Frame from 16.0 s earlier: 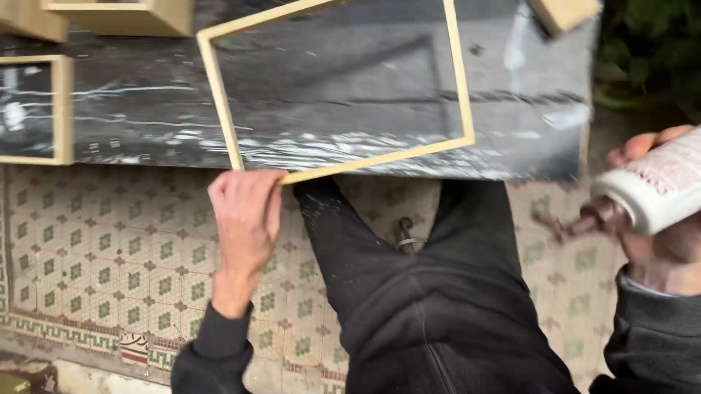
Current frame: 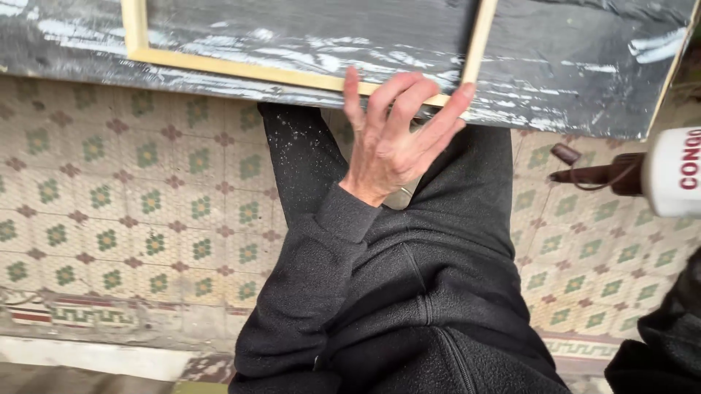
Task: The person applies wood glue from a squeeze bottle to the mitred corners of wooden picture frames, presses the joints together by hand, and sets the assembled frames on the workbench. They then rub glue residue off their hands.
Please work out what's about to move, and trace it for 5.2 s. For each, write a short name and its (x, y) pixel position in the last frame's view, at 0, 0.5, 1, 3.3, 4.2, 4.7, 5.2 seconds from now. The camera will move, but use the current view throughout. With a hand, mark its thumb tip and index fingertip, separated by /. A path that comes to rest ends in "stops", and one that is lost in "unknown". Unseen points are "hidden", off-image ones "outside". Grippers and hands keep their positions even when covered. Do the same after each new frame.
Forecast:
white glue bottle with brown nozzle: hidden (636, 201) (651, 199) hidden hidden outside outside
large rectangular wooden frame: (307, 22) outside outside (335, 88) (391, 14) outside outside
left hand: (458, 118)/(475, 91) (471, 186)/(473, 141) (554, 201)/(576, 181) (450, 150)/(385, 82) (461, 178)/(456, 131) (327, 343)/(373, 219) (421, 287)/(465, 164)

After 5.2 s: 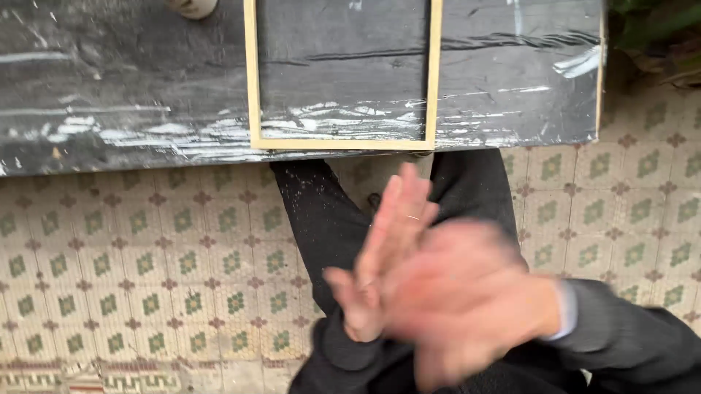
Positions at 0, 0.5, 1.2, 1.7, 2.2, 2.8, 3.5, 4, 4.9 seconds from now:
large rectangular wooden frame: (343, 55) (345, 75) (344, 76) (343, 86) (341, 86) (344, 83) (363, 72) stops
left hand: (365, 276)/(394, 182) (406, 161)/(397, 133) (406, 160)/(401, 132) (403, 159)/(399, 131) (402, 161)/(400, 132) (407, 164)/(403, 132) (344, 345)/(299, 162) outside/(180, 265) (301, 363)/(266, 276)
right hand: (432, 322)/(400, 272) (438, 186)/(419, 125) (470, 203)/(471, 146) (436, 192)/(437, 123) (461, 182)/(484, 116) (482, 203)/(474, 170) outside/(387, 247) outside/(266, 297) outside/(224, 348)

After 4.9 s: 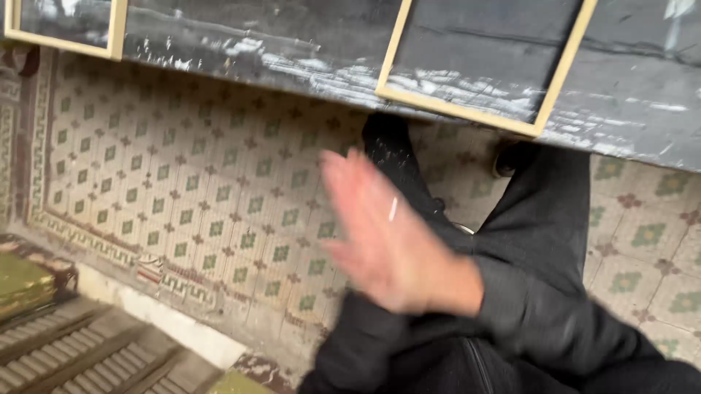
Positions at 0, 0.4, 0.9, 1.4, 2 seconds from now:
large rectangular wooden frame: (487, 46) (487, 46) (487, 46) outside (314, 100)
left hand: (366, 236)/(358, 173) (379, 227)/(372, 169) (455, 185)/(472, 141) (483, 154)/(503, 117) (396, 185)/(398, 169)
right hand: (330, 253)/(334, 173) (345, 227)/(346, 146) outside outside outside

